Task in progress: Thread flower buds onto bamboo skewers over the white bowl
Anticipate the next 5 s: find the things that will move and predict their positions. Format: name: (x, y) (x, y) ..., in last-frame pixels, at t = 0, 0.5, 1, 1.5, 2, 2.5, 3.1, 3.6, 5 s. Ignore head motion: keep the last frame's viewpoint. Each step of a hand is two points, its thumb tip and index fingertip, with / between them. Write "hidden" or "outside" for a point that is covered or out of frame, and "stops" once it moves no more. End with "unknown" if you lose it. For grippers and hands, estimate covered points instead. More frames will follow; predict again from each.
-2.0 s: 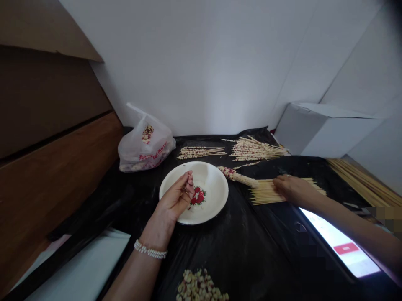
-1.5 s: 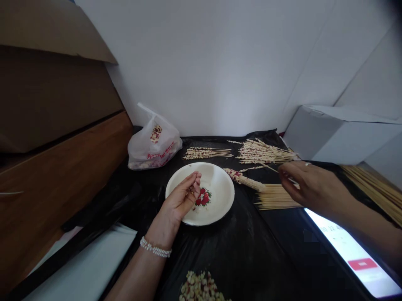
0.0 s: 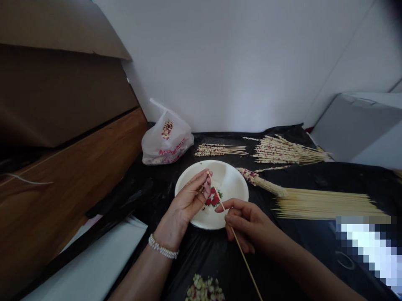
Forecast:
bamboo skewer: (231, 227) (230, 227) (231, 227) (231, 227) (233, 227) (237, 226) (238, 225) (240, 221) (232, 229)
right hand: (223, 215)/(215, 210) (222, 217)/(215, 213) (222, 218)/(215, 213) (222, 217)/(214, 214) (223, 215)/(215, 213) (225, 211)/(216, 211) (225, 210)/(217, 209) (227, 204)/(224, 210) (226, 218)/(220, 225)

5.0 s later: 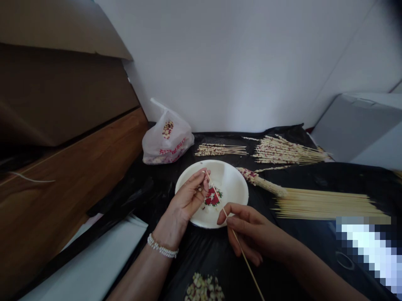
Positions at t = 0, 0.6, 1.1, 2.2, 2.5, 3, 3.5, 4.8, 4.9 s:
bamboo skewer: (232, 228) (231, 229) (231, 229) (229, 231) (226, 229) (230, 227) (233, 212) (232, 224) (232, 227)
handful of small flower buds: (200, 188) (200, 188) (200, 188) (199, 189) (195, 186) (199, 188) (215, 195) (198, 188) (197, 188)
left hand: (205, 176)/(206, 169) (207, 176)/(207, 170) (207, 177)/(207, 171) (204, 171)/(206, 170) (200, 169)/(199, 169) (205, 173)/(205, 171) (221, 183)/(223, 182) (199, 176)/(203, 171) (198, 175)/(202, 171)
right hand: (225, 217)/(219, 224) (223, 216)/(217, 223) (224, 216)/(218, 223) (220, 217)/(217, 226) (217, 222)/(217, 240) (220, 215)/(220, 234) (226, 206)/(224, 222) (222, 216)/(221, 231) (222, 217)/(220, 232)

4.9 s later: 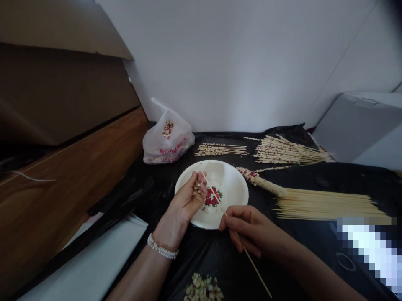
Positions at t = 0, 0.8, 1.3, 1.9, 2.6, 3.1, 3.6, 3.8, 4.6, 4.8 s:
bamboo skewer: (232, 227) (232, 228) (232, 229) (228, 231) (228, 231) (227, 231) (229, 230) (229, 229) (231, 227) (234, 216)
handful of small flower buds: (197, 187) (196, 187) (194, 186) (197, 186) (197, 186) (197, 187) (198, 186) (199, 186) (203, 188) (212, 193)
left hand: (198, 175)/(202, 171) (200, 178)/(201, 171) (198, 174)/(198, 167) (201, 175)/(200, 168) (202, 176)/(200, 168) (202, 175)/(200, 169) (201, 173)/(200, 167) (202, 174)/(202, 168) (208, 175)/(208, 170) (218, 181)/(219, 175)
right hand: (222, 217)/(220, 232) (222, 218)/(221, 231) (223, 219)/(222, 233) (221, 225)/(219, 240) (222, 224)/(219, 239) (220, 223)/(218, 236) (221, 220)/(219, 234) (221, 219)/(219, 233) (222, 214)/(220, 226) (227, 205)/(224, 217)

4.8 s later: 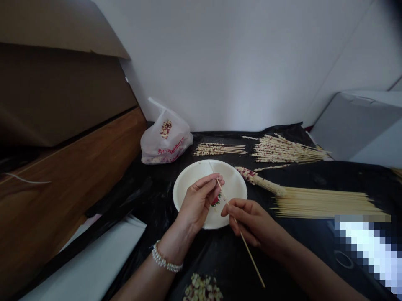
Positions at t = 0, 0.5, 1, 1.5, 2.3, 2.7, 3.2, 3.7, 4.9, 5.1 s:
bamboo skewer: (232, 216) (229, 206) (229, 202) (229, 201) (225, 206) (222, 232) stops
handful of small flower buds: (210, 193) (210, 193) (215, 195) (217, 197) (198, 187) (195, 187) stops
left hand: (216, 180)/(218, 175) (215, 181)/(214, 177) (220, 180)/(221, 182) (225, 185)/(227, 188) (201, 182)/(203, 172) (199, 175)/(201, 168) (195, 172)/(196, 166) stops
right hand: (225, 205)/(223, 217) (225, 207)/(221, 220) (226, 205)/(220, 220) (227, 202)/(223, 217) (224, 213)/(220, 231) (219, 241)/(217, 250) (218, 247)/(215, 253) (218, 246)/(215, 252) (218, 239)/(214, 249) (216, 239)/(214, 248)

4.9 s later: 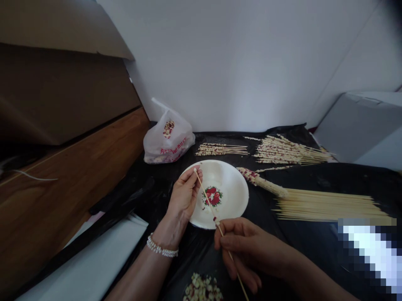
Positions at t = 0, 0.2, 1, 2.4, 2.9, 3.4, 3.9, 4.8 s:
bamboo skewer: (220, 232) (221, 233) (219, 226) (229, 203) (224, 207) (223, 215) (222, 215) (221, 230)
handful of small flower buds: (195, 186) (196, 186) (194, 184) (215, 201) (201, 187) (198, 186) (199, 187) (193, 185)
left hand: (198, 173)/(197, 168) (199, 173)/(199, 167) (190, 167)/(195, 165) (229, 188)/(233, 192) (205, 183)/(204, 170) (200, 178)/(205, 172) (204, 180)/(204, 171) (198, 172)/(198, 167)
right hand: (219, 239)/(215, 249) (217, 238)/(215, 247) (216, 231)/(214, 246) (225, 207)/(218, 217) (222, 215)/(215, 227) (220, 222)/(218, 237) (219, 221)/(217, 236) (216, 234)/(215, 249)

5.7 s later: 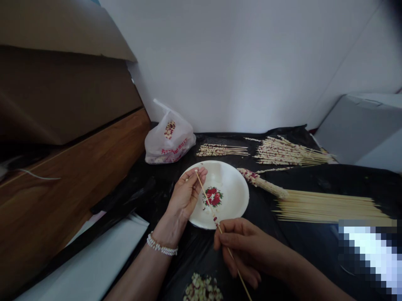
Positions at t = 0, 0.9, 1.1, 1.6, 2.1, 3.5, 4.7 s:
bamboo skewer: (221, 231) (221, 230) (221, 230) (218, 226) (219, 225) (225, 206) (221, 209)
left hand: (199, 173)/(196, 169) (198, 174)/(196, 171) (199, 174)/(197, 170) (191, 168)/(195, 168) (192, 167)/(195, 169) (203, 182)/(203, 174) (200, 177)/(200, 166)
right hand: (217, 234)/(215, 249) (217, 232)/(215, 246) (217, 230)/(215, 245) (215, 231)/(213, 247) (215, 230)/(214, 245) (223, 213)/(215, 222) (221, 219)/(214, 229)

